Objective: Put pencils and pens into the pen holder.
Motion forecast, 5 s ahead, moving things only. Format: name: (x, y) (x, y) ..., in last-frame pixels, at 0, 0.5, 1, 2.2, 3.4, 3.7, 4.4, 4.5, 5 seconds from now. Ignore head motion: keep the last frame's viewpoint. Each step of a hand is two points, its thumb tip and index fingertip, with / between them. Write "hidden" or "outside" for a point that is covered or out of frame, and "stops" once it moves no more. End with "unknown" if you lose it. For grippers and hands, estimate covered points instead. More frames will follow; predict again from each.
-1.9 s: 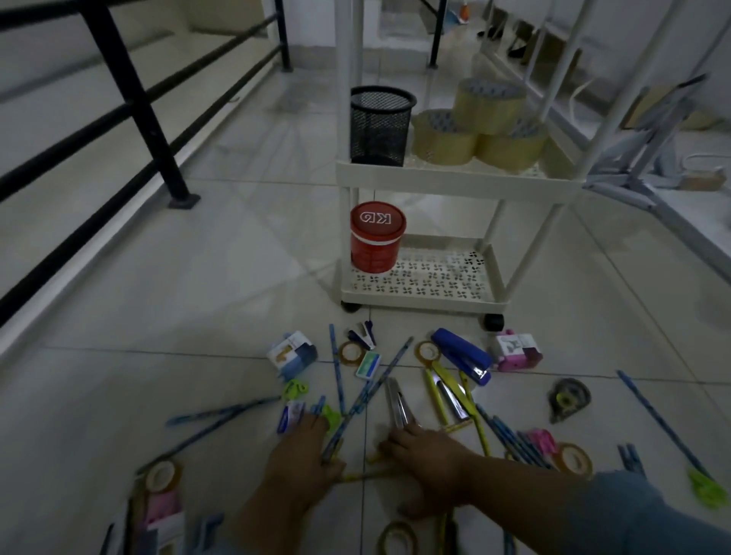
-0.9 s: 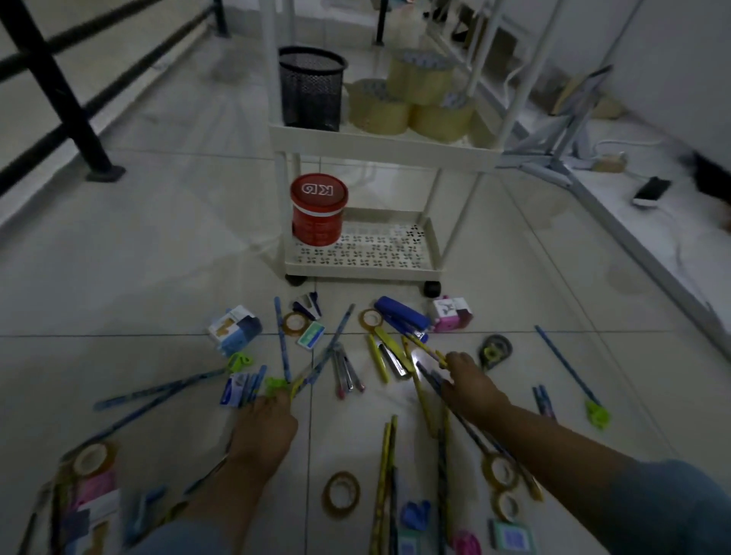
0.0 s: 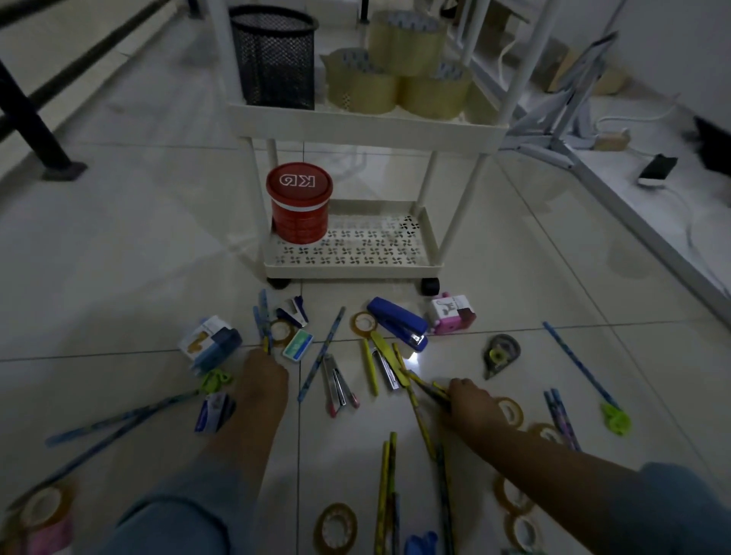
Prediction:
bunch of blue and yellow pencils: (266, 355) (268, 374) (386, 395) (395, 417) (309, 354) (316, 338) outside outside (298, 16)
left hand: (278, 368)/(264, 366) (278, 370)/(282, 383) (389, 400)/(404, 396) (418, 418)/(415, 429) (307, 309)/(314, 344) (361, 334)/(337, 339) (274, 39)/outside (278, 55)/(264, 5) (246, 123)/(239, 73)
right hand: (448, 407)/(450, 394) (446, 374)/(451, 380) (402, 346)/(391, 357) (426, 284)/(399, 298) (385, 338)/(324, 364) (337, 242)/(338, 256) outside outside (338, 66)/(332, 82)

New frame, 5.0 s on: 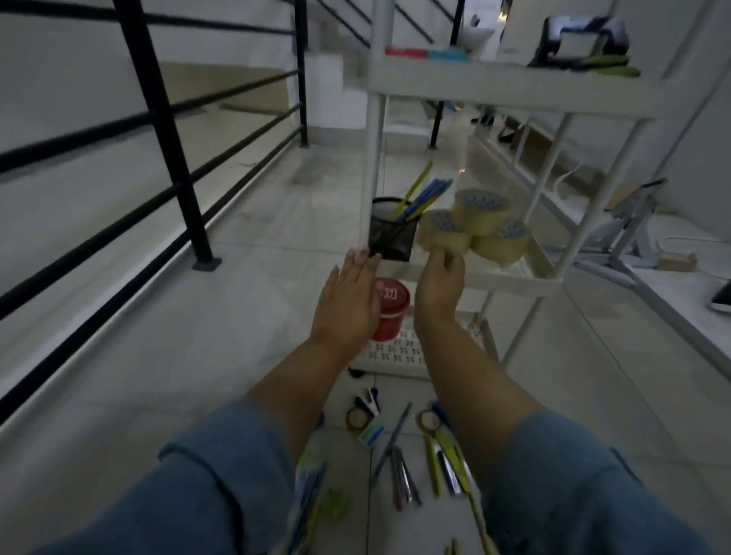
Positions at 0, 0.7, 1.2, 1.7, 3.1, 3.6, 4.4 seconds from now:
bunch of blue, yellow and pink pencils: hidden (233, 479) (242, 455) (238, 479) (167, 515) (248, 495) (353, 502)
left hand: (376, 280)/(374, 247) (241, 477)/(251, 454) (256, 443)/(262, 430) (242, 479)/(241, 478) (159, 521)/(162, 532) (273, 441)/(283, 458) (366, 464)/(378, 474)
right hand: (438, 244)/(430, 249) (316, 481)/(326, 470) (319, 480)/(322, 480) (310, 483)/(317, 484) (302, 540)/(313, 528) (318, 474)/(324, 485) (375, 422)/(363, 428)

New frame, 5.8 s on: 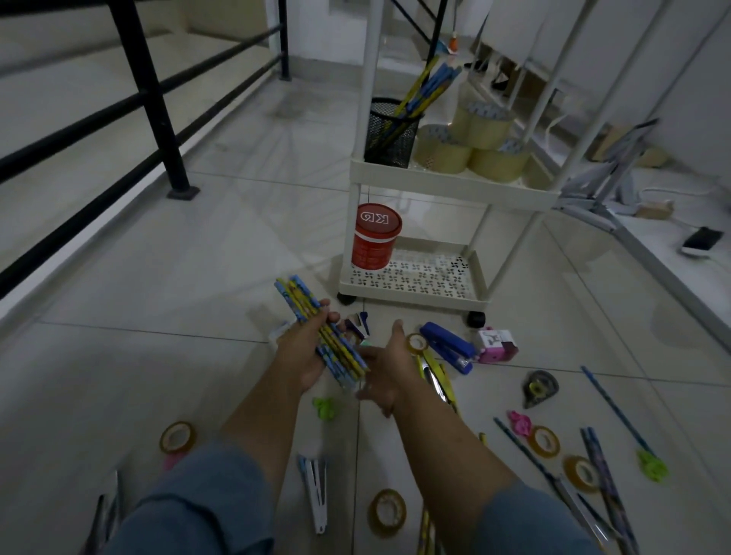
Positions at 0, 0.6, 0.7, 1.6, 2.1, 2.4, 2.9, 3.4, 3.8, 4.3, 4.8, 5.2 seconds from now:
bunch of blue, yellow and pink pencils: (322, 332) (345, 380) (356, 367) (452, 89) (424, 93) (428, 92) (428, 92) hidden hidden hidden hidden hidden
bunch of yellow and blue patterned pencils: (384, 355) (384, 355) (384, 355) (384, 355) (384, 355) (384, 355) (384, 355) (375, 361) (401, 379) (439, 427) (412, 424) (412, 415)
left hand: (329, 307)/(333, 304) (392, 359)/(378, 364) (400, 350)/(387, 355) (407, 102)/(396, 82) (416, 108)/(404, 96) (420, 124)/(405, 103) (373, 364)/(379, 357) (366, 381)/(363, 376) (408, 396)/(411, 403) (450, 423)/(463, 426) (423, 416)/(430, 418) (419, 404)/(431, 407)
right hand: (397, 321)/(350, 347) (376, 304)/(360, 316) (365, 305)/(351, 315) (498, 45)/(487, 71) (445, 28)/(466, 31) (475, 86)/(478, 80) (434, 360)/(430, 360) (432, 465)/(457, 448) (444, 435)/(441, 428) (485, 384)/(488, 394) (479, 447)/(485, 448) (481, 436)/(480, 440)

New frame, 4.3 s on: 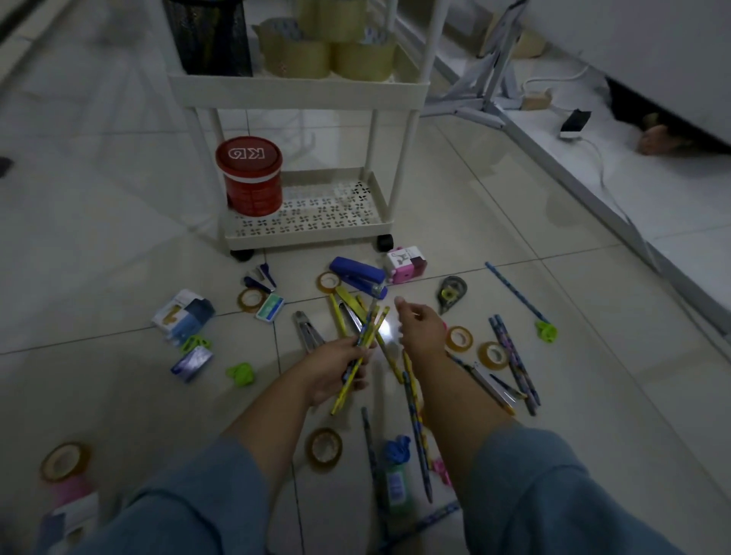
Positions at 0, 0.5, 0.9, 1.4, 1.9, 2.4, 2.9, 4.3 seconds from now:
bunch of yellow and blue patterned pencils: (360, 357) (332, 364) (330, 354) (319, 335) (314, 349) (292, 357) (288, 372) (485, 286)
left hand: (366, 351)/(379, 350) (340, 352)/(348, 352) (335, 342)/(346, 342) (337, 314)/(339, 321) (341, 335)/(344, 336) (327, 334)/(338, 336) (321, 338)/(327, 342) (412, 313)/(416, 311)
right hand: (395, 304)/(401, 313) (403, 362)/(409, 361) (403, 352)/(403, 356) (352, 350)/(351, 344) (372, 291)/(371, 296) (352, 296)/(344, 313) (342, 416)/(366, 404) (435, 343)/(438, 336)

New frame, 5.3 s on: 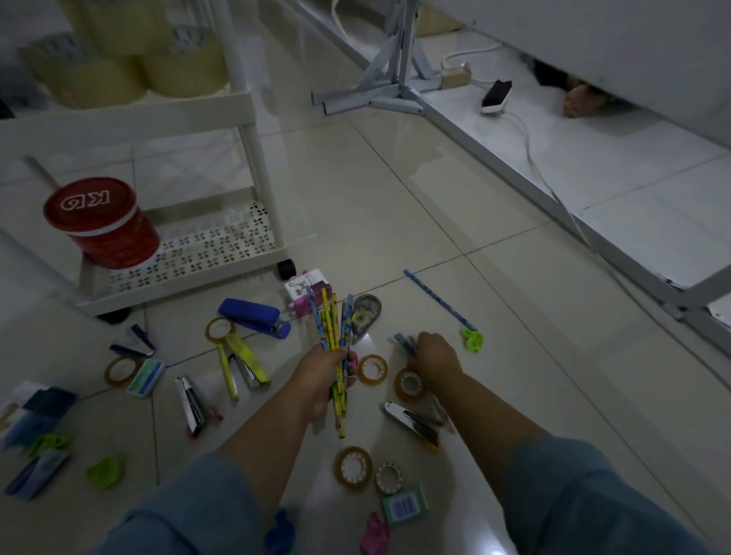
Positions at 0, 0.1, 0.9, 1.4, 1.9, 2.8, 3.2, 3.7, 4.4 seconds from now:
bunch of yellow and blue patterned pencils: (335, 357) (335, 354) (300, 334) (140, 342) (103, 378) (59, 442) outside outside outside
blue patterned pencil: (440, 301) (440, 301) (392, 260) (187, 292) hidden hidden hidden hidden hidden
left hand: (344, 349)/(354, 349) (344, 346)/(353, 347) (312, 316)/(318, 316) (155, 318)/(178, 321) (114, 361)/(138, 346) (114, 438)/(103, 438) outside outside outside
right hand: (415, 356)/(422, 347) (416, 350)/(420, 340) (394, 275)/(403, 274) (164, 280)/(162, 284) (81, 320)/(103, 338) (90, 282)/(87, 277) outside outside outside

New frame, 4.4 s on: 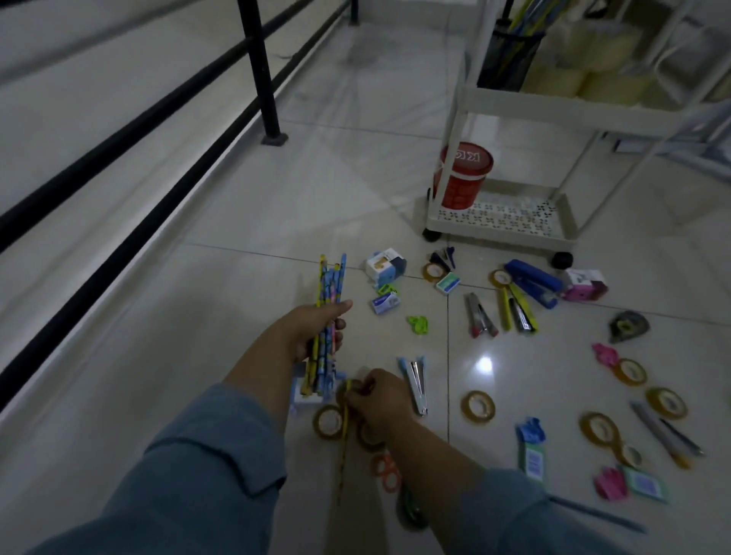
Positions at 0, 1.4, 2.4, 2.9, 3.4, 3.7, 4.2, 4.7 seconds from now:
bunch of yellow and blue patterned pencils: (327, 326) (504, 387) (478, 334) (422, 318) (374, 250) (380, 238) (450, 246) (480, 170)
left hand: (354, 304)/(348, 311) (532, 389)/(529, 388) (503, 321)/(506, 328) (457, 314)/(454, 314) (379, 215)/(380, 231) (403, 212)/(397, 225) (461, 262)/(463, 257) (457, 221)/(445, 211)
right hand: (347, 391)/(364, 394) (557, 470)/(557, 467) (501, 325)/(497, 326) (454, 247)/(433, 253) (455, 260)/(421, 267) (434, 249)/(398, 263) (441, 201)/(435, 211) (469, 128)/(472, 145)

